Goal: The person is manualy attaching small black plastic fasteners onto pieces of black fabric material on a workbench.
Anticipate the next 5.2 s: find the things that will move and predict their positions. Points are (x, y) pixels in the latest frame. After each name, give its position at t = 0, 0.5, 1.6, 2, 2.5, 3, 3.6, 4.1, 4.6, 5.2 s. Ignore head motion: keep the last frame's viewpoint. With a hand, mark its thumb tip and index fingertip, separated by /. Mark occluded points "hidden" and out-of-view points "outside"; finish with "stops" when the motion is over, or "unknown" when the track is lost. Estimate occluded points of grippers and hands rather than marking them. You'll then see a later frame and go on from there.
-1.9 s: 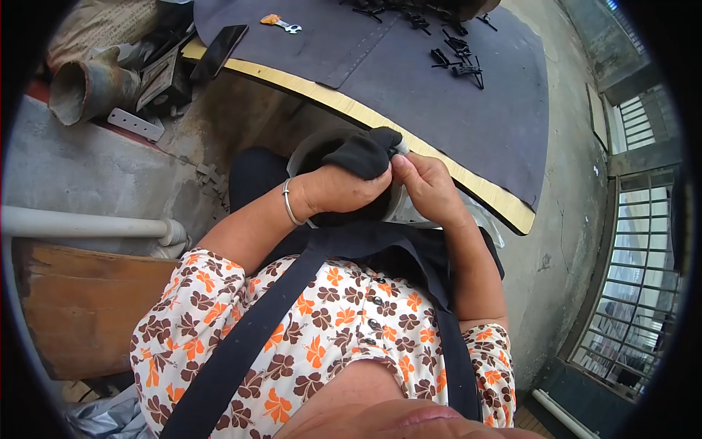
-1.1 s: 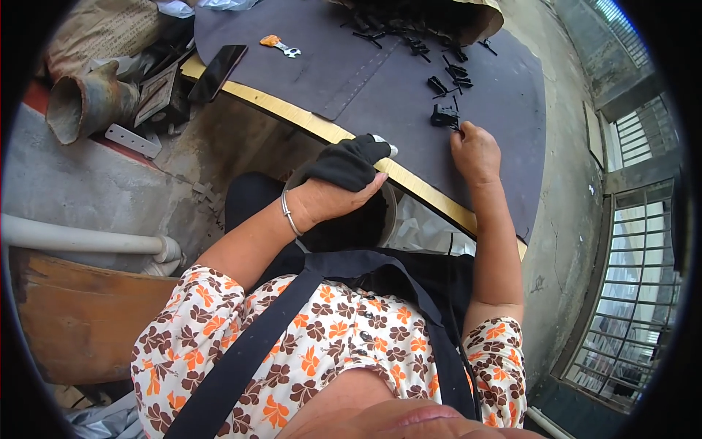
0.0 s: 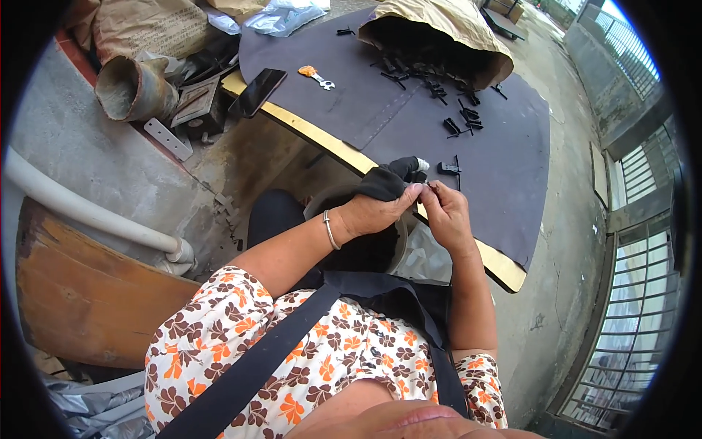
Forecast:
black plastic part with stem: (419, 178) (424, 200) (406, 184) (408, 199) (399, 197) hidden hidden hidden hidden hidden
black plastic part with stem: (449, 169) (449, 169) (449, 169) (449, 169) (449, 169) (413, 179) (418, 196) (414, 195) (408, 184) (409, 194)
left hand: (418, 187)/(422, 168) (424, 202)/(432, 194) (405, 190)/(415, 169) (411, 206)/(420, 193) (393, 215)/(393, 198) (416, 192)/(415, 174) (419, 202)/(426, 194) (412, 203)/(417, 193) (410, 197)/(418, 178) (405, 211)/(408, 207)
right hand: (422, 189)/(423, 196) (427, 186)/(432, 195) (422, 215)/(422, 210) (419, 209)/(422, 217) (405, 198)/(410, 213) (419, 182)/(418, 184) (424, 187)/(429, 194) (420, 195)/(409, 206) (427, 202)/(428, 200) (409, 197)/(404, 213)

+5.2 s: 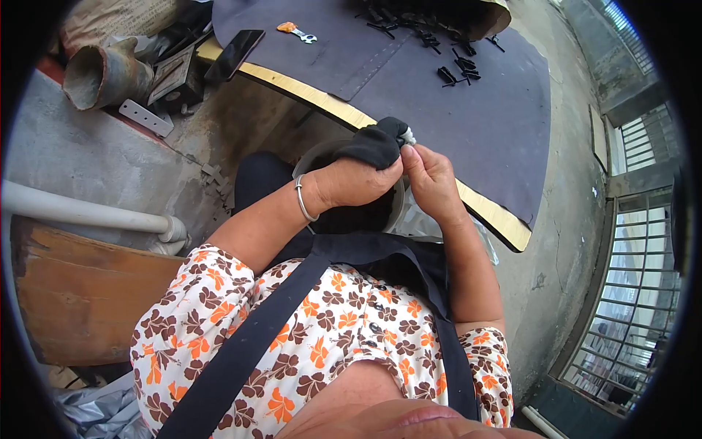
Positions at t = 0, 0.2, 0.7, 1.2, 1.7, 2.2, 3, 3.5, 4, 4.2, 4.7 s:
bunch of black plastic parts: hidden hidden (418, 20) (426, 36) (410, 58) (425, 72) (414, 67) stops
left hand: (398, 162)/(401, 158) (371, 150)/(373, 120) (413, 5)/outside (434, 22)/(426, 19) (430, 14)/(426, 4) (459, 47)/(452, 41) (391, 40)/(384, 36) (288, 35)/(281, 26) (256, 52)/(241, 44) (274, 54)/(255, 35) (372, 133)/(379, 124)
right hand: (402, 147)/(398, 165) (416, 148)/(421, 166) (470, 157)/(472, 169) (457, 171)/(461, 173) (459, 165)/(463, 169) (456, 172)/(460, 172) (469, 147)/(473, 158) (478, 145)/(482, 161) (471, 138)/(476, 153) (453, 123)/(460, 114) (432, 118)/(434, 113)

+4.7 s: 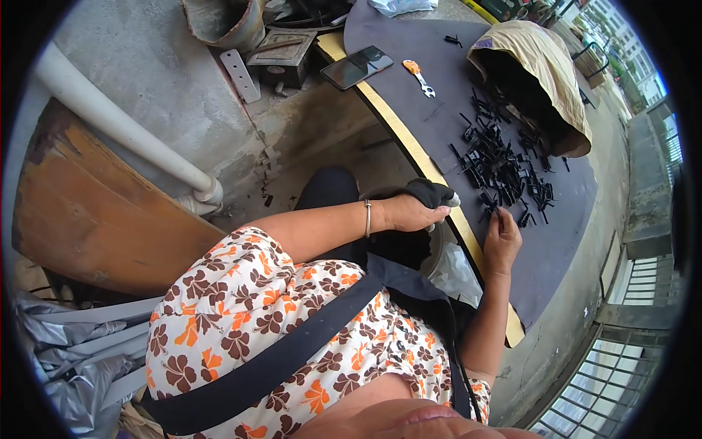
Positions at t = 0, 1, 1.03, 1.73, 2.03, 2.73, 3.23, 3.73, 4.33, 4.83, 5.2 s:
black plastic part with stem: (489, 204) (475, 235) (476, 237) (466, 228) (473, 207) (465, 228) hidden hidden hidden hidden hidden
black plastic part with stem: hidden (497, 219) (497, 219) (497, 219) (497, 219) (497, 219) (491, 214) (476, 226) (474, 231) (468, 216) (466, 232)
left hand: (448, 209)/(455, 203) (474, 234)/(483, 225) (474, 237)/(484, 229) (464, 234)/(466, 225) (469, 216)/(476, 206) (458, 236)/(470, 228) (450, 210)/(461, 197) (467, 231)/(475, 219) (465, 234)/(475, 224) (463, 228)/(470, 212) (458, 242)/(468, 233)
right hand: (494, 213)/(497, 209) (483, 223)/(491, 230) (485, 223)/(492, 229) (472, 228)/(460, 242) (462, 244)/(460, 238) (464, 235)/(459, 245) (493, 223)/(502, 219) (467, 247)/(479, 242) (469, 235)/(461, 248) (462, 244)/(465, 240) (459, 242)/(462, 248)

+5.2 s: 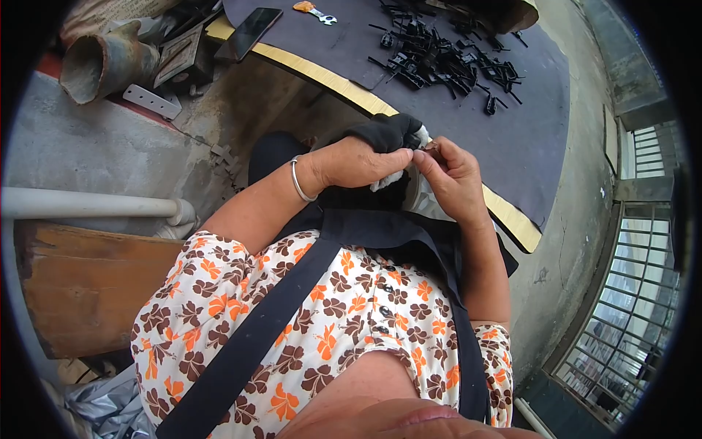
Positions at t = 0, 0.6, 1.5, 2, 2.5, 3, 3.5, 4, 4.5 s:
black plastic part with stem: hidden hidden (429, 106) (415, 120) (408, 115) (412, 129) (391, 129) hidden hidden
black plastic part with stem: hidden hidden hidden hidden hidden hidden hidden (428, 83) (432, 106)
left hand: (410, 155)/(421, 141) (380, 134)/(381, 118) (425, 116)/(431, 96) (413, 133)/(416, 117) (411, 128)/(413, 113) (410, 141)/(424, 122) (388, 142)/(393, 135) (384, 116)/(388, 109) (425, 113)/(417, 95)
right hand: (415, 154)/(423, 160) (416, 107)/(427, 107) (418, 139)/(428, 122) (420, 134)/(419, 146) (416, 135)/(413, 137) (417, 137)/(420, 136) (392, 134)/(389, 147) (436, 99)/(440, 90) (431, 136)/(437, 135)

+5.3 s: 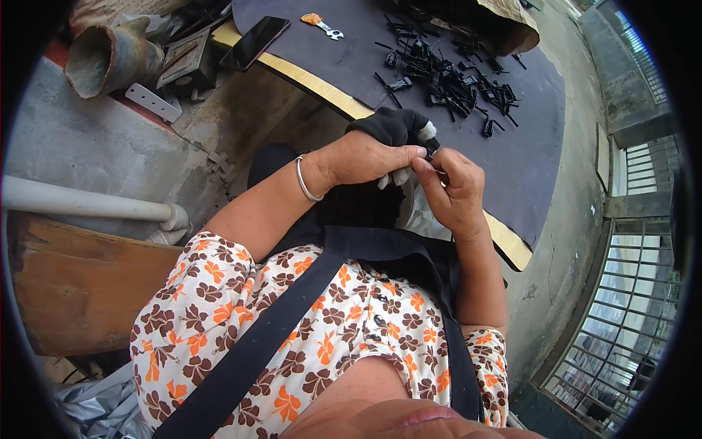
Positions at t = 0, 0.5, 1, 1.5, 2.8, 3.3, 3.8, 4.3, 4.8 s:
black plastic part with stem: (431, 145) (424, 144) (427, 156) (414, 141) hidden hidden hidden hidden hidden
black plastic part with stem: (399, 83) (399, 83) (399, 83) (399, 83) (389, 110) (407, 132) (411, 138) (403, 140) (415, 151)
left hand: (422, 152)/(432, 137) (419, 156)/(424, 135) (423, 166)/(423, 157) (413, 152)/(421, 137) (371, 117)/(377, 120) (398, 141)/(403, 126) (407, 152)/(412, 133) (404, 153)/(402, 144) (410, 160)/(425, 148)
right hand: (418, 159)/(432, 170) (427, 152)/(428, 171) (427, 158)/(419, 177) (428, 163)/(429, 159) (408, 137)/(409, 133) (398, 148)/(411, 147) (413, 147)/(417, 163) (412, 152)/(406, 160) (420, 158)/(423, 154)

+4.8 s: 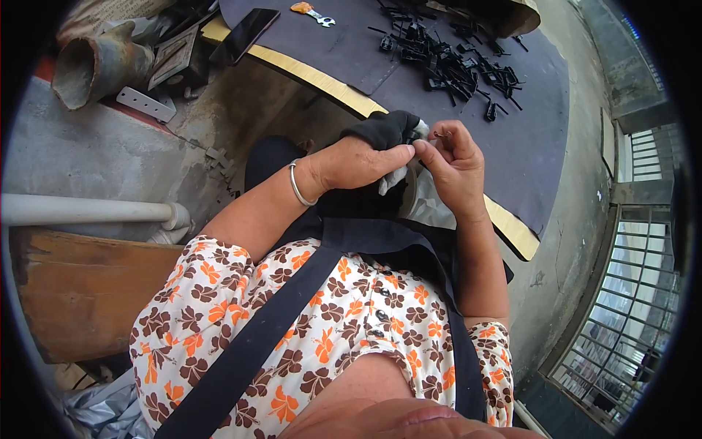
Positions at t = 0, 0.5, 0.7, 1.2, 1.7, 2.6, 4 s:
black plastic part with stem: hidden hidden hidden (432, 113) (429, 124) (419, 135) (393, 133)
left hand: (410, 147)/(425, 134) (404, 150)/(411, 135) (389, 148)/(390, 138) (405, 136)/(396, 135) (421, 136)/(416, 121) (415, 144)/(419, 127) (388, 146)/(392, 135)
right hand: (421, 144)/(423, 140) (404, 139)/(396, 155) (424, 124)/(431, 137) (447, 121)/(454, 116) (436, 156)/(432, 149) (421, 140)/(424, 157) (403, 129)/(406, 141)

